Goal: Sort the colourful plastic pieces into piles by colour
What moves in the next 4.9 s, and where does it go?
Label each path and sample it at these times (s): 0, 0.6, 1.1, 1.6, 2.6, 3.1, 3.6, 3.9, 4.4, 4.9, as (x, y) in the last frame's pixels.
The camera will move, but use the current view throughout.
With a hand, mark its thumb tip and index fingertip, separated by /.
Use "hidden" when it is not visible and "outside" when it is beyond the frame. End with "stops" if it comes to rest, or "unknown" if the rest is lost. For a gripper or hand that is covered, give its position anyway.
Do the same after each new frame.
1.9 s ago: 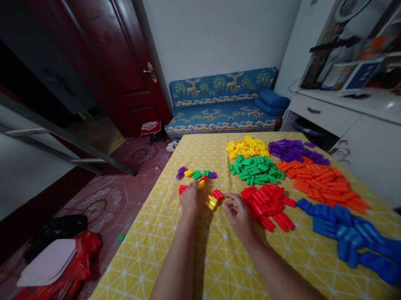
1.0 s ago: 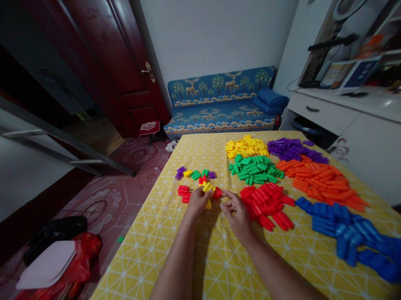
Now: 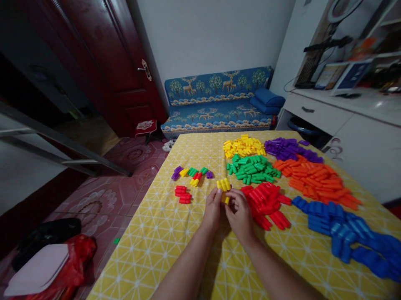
yellow plastic piece: (227, 200) (228, 199) (244, 152) hidden hidden hidden hidden hidden hidden hidden
pair of purple plastic pieces: (177, 173) (177, 173) (177, 173) (177, 173) (177, 173) (177, 173) (177, 173) (178, 171) (177, 168) (219, 189)
left hand: (221, 189)/(226, 188) (218, 189)/(223, 192) (217, 185)/(218, 184) (217, 185)/(219, 182) (215, 184)/(221, 185) (211, 185)/(216, 184) (199, 182)/(203, 177) (177, 177)/(183, 167) (181, 168)/(182, 164) (218, 185)/(221, 187)
right hand: (227, 202)/(226, 197) (226, 200)/(228, 195) (240, 146)/(243, 145) (238, 140)/(241, 138) (243, 139)/(247, 138) (217, 188)/(218, 185) (218, 193)/(216, 189) (217, 195)/(214, 191) (216, 192)/(213, 190) (218, 188)/(220, 182)

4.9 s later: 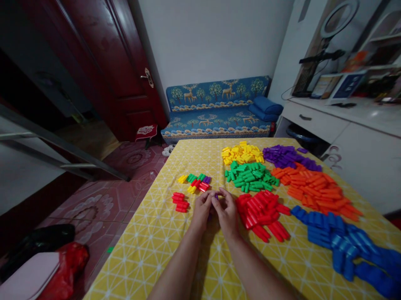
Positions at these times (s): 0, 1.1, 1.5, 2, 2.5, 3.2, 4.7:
pair of purple plastic pieces: (216, 197) (201, 205) (209, 205) (201, 201) (204, 202) (199, 204) (199, 204)
left hand: (215, 192)/(218, 194) (185, 188)/(201, 178) (189, 189)/(207, 180) (180, 190)/(196, 178) (185, 189)/(208, 181) (184, 189)/(205, 179) (182, 190)/(200, 179)
right hand: (215, 196)/(217, 190) (204, 205)/(203, 203) (212, 199)/(213, 190) (199, 211)/(199, 200) (212, 202)/(208, 192) (207, 204)/(203, 197) (199, 210)/(199, 194)

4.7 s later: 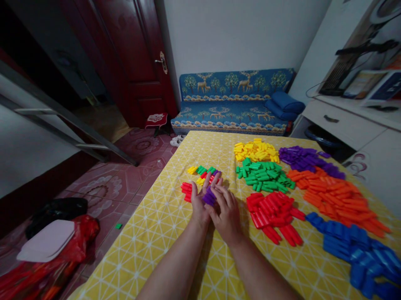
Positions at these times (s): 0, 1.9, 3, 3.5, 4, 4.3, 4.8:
red plastic piece: (204, 176) (204, 176) (204, 176) (204, 176) (204, 176) (204, 176) (211, 181)
left hand: (193, 181)/(211, 172) (211, 180)/(222, 179) (214, 181)/(223, 181) (214, 181)/(223, 181) (215, 182)/(223, 181) (218, 186)/(218, 181) (220, 187)/(220, 179)

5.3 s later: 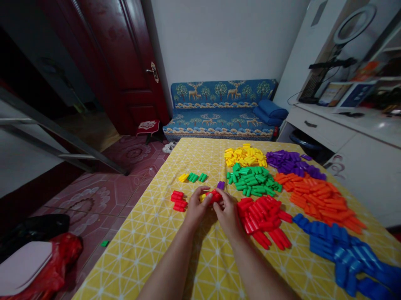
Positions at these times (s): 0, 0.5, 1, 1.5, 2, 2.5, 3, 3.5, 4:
red plastic piece: (216, 197) (222, 193) (213, 197) (213, 200) (215, 203) (276, 212) hidden hidden hidden
red plastic piece: (209, 195) (207, 197) (205, 199) (207, 198) (207, 195) (214, 200) (239, 206) stops
yellow plastic piece: (203, 197) (209, 193) (201, 194) (191, 197) (191, 197) (191, 197) (191, 197) (191, 197) hidden
left hand: (212, 196)/(209, 189) (213, 194)/(209, 187) (195, 190)/(197, 181) (208, 200)/(212, 190) (207, 194)/(209, 187) (218, 200)/(221, 193) (247, 235)/(244, 202) (226, 207)/(228, 193) (201, 197)/(203, 190)
right hand: (216, 202)/(215, 188) (221, 195)/(220, 196) (213, 201)/(210, 200) (218, 203)/(211, 196) (222, 200)/(218, 195) (271, 210)/(274, 203) (269, 213)/(268, 210) (265, 215)/(264, 209) (213, 215)/(209, 202)

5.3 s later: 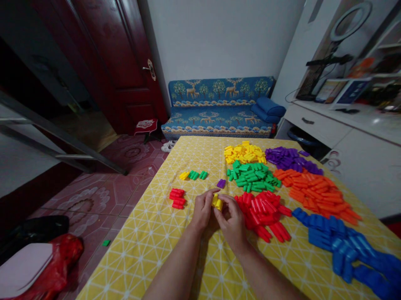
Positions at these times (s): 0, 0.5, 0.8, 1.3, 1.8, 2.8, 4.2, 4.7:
yellow plastic piece: (217, 203) (247, 152) (244, 149) hidden hidden hidden hidden hidden
pair of red plastic pieces: (177, 198) (177, 198) (177, 198) (174, 204) (196, 193) (214, 197) stops
green plastic piece: (194, 175) (194, 175) (194, 175) (194, 175) (194, 175) hidden hidden (198, 193)
green plastic piece: (204, 175) (204, 175) (204, 175) (204, 175) (204, 175) (202, 176) (233, 186) (259, 175)
left hand: (212, 191)/(220, 191) (210, 187)/(219, 191) (211, 187)/(219, 191) (190, 187)/(189, 178) (199, 191)/(201, 184) (203, 179)/(205, 175) (214, 197)/(217, 195) (204, 186)/(207, 184)
right hand: (218, 207)/(219, 197) (243, 154)/(247, 151) (240, 153)/(247, 146) (213, 203)/(215, 195) (214, 205)/(212, 197) (213, 202)/(212, 196) (233, 190)/(239, 185) (252, 175)/(259, 167)

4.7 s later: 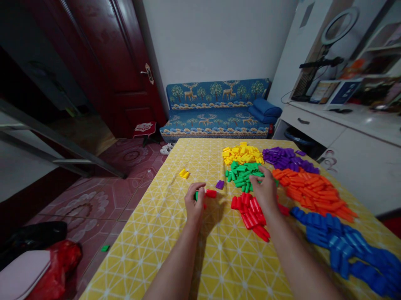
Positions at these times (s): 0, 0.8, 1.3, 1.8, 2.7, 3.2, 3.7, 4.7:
pair of red plastic pieces: (209, 195) (209, 195) (209, 195) (209, 195) (212, 196) (214, 193) (215, 192) (218, 207)
green plastic piece: (197, 195) (217, 201) (218, 200) (222, 195) hidden hidden hidden hidden
purple plastic piece: (220, 184) (220, 184) (220, 184) (220, 184) (235, 172) (242, 165) hidden hidden
left hand: (203, 188)/(206, 186) (226, 203)/(226, 190) (219, 198)/(222, 190) (209, 193)/(215, 190) (213, 198)/(214, 193) (213, 194)/(213, 194) (211, 193)/(213, 196) (204, 191)/(206, 193)
right hand: (250, 175)/(256, 167) (217, 205)/(214, 194) (218, 204)/(216, 194) (227, 194)/(224, 189) (217, 191)/(214, 191) (241, 166)/(242, 163) unknown

